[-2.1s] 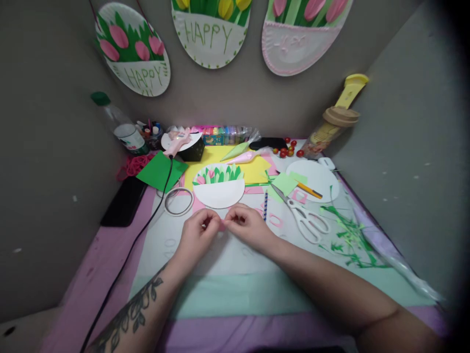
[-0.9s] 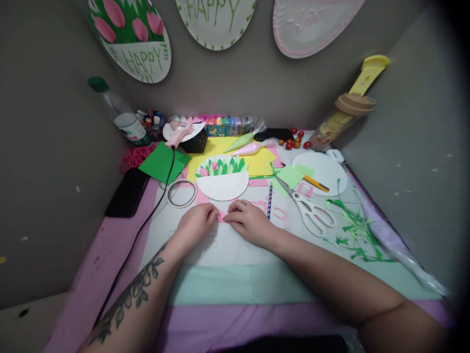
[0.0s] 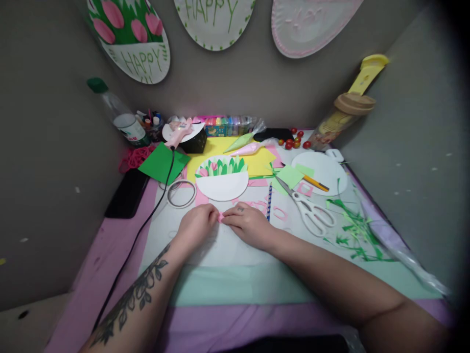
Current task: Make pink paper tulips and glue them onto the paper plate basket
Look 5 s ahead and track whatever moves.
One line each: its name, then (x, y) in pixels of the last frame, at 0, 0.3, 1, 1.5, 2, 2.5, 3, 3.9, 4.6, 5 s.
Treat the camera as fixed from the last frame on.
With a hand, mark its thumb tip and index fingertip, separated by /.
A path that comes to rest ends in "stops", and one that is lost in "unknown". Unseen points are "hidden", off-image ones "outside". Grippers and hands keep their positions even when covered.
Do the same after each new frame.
roll of double-sided tape: (181, 193) (181, 193) (181, 193) (181, 193) (181, 193) (181, 191) (217, 197) (222, 201) (177, 195) (178, 196)
left hand: (215, 213)/(217, 219) (216, 213)/(217, 219) (215, 211)/(216, 217) (216, 217)/(213, 214) (206, 208)/(203, 209) (182, 205)/(181, 204) (214, 210)/(212, 214) (225, 216)/(223, 219) (192, 204)/(188, 201) (227, 218)/(226, 218)
right hand: (229, 222)/(221, 224) (229, 223)/(221, 226) (229, 223)/(222, 226) (228, 223)/(222, 225) (237, 216)/(225, 216) (240, 213)/(229, 216) (237, 206)/(233, 191) (236, 211)/(230, 209) (243, 202)/(240, 204) (241, 204)/(237, 204)

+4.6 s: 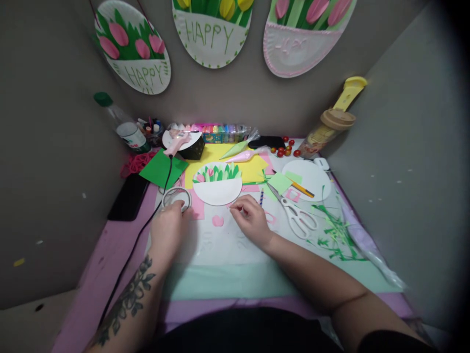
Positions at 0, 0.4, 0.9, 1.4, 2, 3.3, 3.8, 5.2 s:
left hand: (190, 209)/(186, 206) (222, 222)/(221, 222) (224, 218)/(223, 221) (223, 216)/(220, 224) (221, 215)/(221, 221) (221, 217)/(222, 221) (220, 217)/(221, 221) (222, 215)/(219, 223)
right hand: (236, 208)/(233, 211) (234, 210)/(230, 210) (228, 215)/(228, 210) (232, 217)/(228, 218) (225, 216)/(227, 217) (226, 214)/(231, 207) stops

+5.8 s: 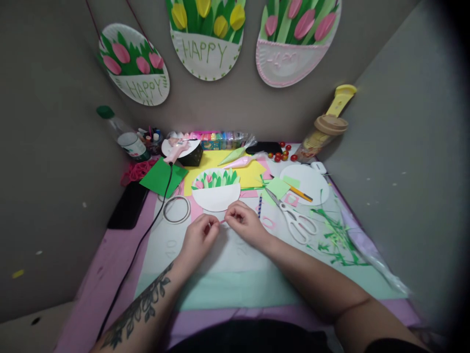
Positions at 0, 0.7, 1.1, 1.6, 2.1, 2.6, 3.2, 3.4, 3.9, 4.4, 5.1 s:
left hand: (217, 224)/(219, 229) (218, 224)/(219, 228) (206, 223)/(209, 224) (210, 228)/(214, 228) (210, 228)/(214, 228) (213, 230)/(213, 227) (214, 231)/(213, 226) (213, 231)/(211, 223) (213, 231)/(209, 222) (213, 231)/(210, 223) (124, 220)/(124, 209)
right hand: (228, 217)/(228, 221) (226, 216)/(227, 217) (224, 218)/(225, 221) (221, 223)/(220, 228) (220, 223)/(219, 227) (221, 223)/(219, 226) (223, 221)/(222, 225) (224, 220)/(222, 224) (225, 227)/(218, 229) (226, 226)/(216, 226) (232, 225)/(222, 226)

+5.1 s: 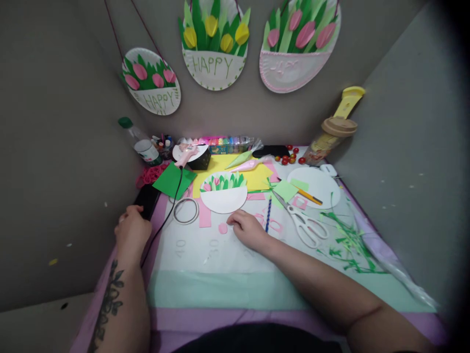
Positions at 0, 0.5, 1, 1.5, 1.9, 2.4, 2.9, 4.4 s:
left hand: (139, 219)/(139, 208) (125, 227)/(126, 219) (130, 229)/(132, 218) (140, 219)/(141, 209) (218, 226)/(218, 227) (215, 227)/(216, 228) (217, 228)/(218, 227) (220, 224)/(214, 217)

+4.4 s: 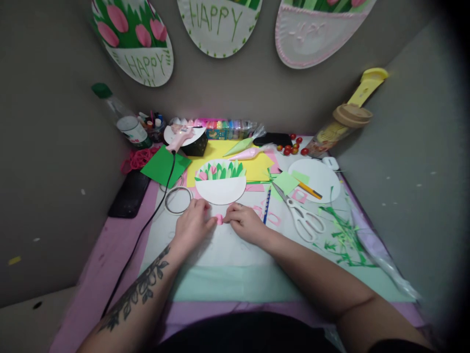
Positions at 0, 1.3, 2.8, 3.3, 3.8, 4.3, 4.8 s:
pink paper tulip: (219, 220) (219, 220) (220, 221) (220, 221) (221, 221) (224, 215) (225, 208)
left hand: (216, 217)/(209, 209) (212, 218)/(212, 212) (212, 218)/(219, 218) (212, 217)/(218, 216) stops
right hand: (233, 220)/(221, 224) (233, 219)/(219, 221) (233, 219)/(220, 223) (235, 217)/(226, 220) (233, 215)/(227, 216) (227, 214)/(226, 215) (227, 209)/(230, 213)

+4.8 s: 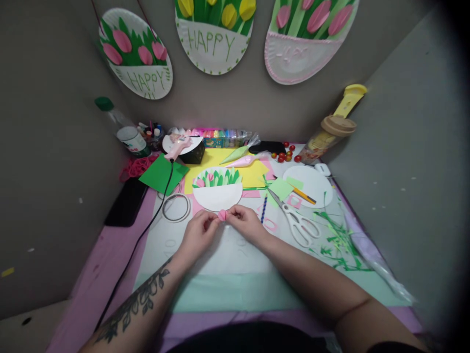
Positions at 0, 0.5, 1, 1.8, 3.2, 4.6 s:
pink paper tulip: (222, 215) (223, 216) (222, 218) (220, 218) (225, 214) (259, 213)
pink hot glue gun: (178, 146) (178, 146) (178, 146) (178, 146) (174, 120) (222, 216)
left hand: (218, 219)/(219, 222) (221, 218)/(220, 223) (221, 219)/(220, 226) (218, 219)/(218, 224) (179, 130)/(175, 140) (212, 220)/(234, 225)
right hand: (225, 216)/(228, 220) (222, 219)/(228, 223) (223, 222)/(226, 225) (225, 218)/(227, 220) (229, 213)/(230, 215) (254, 214)/(254, 212)

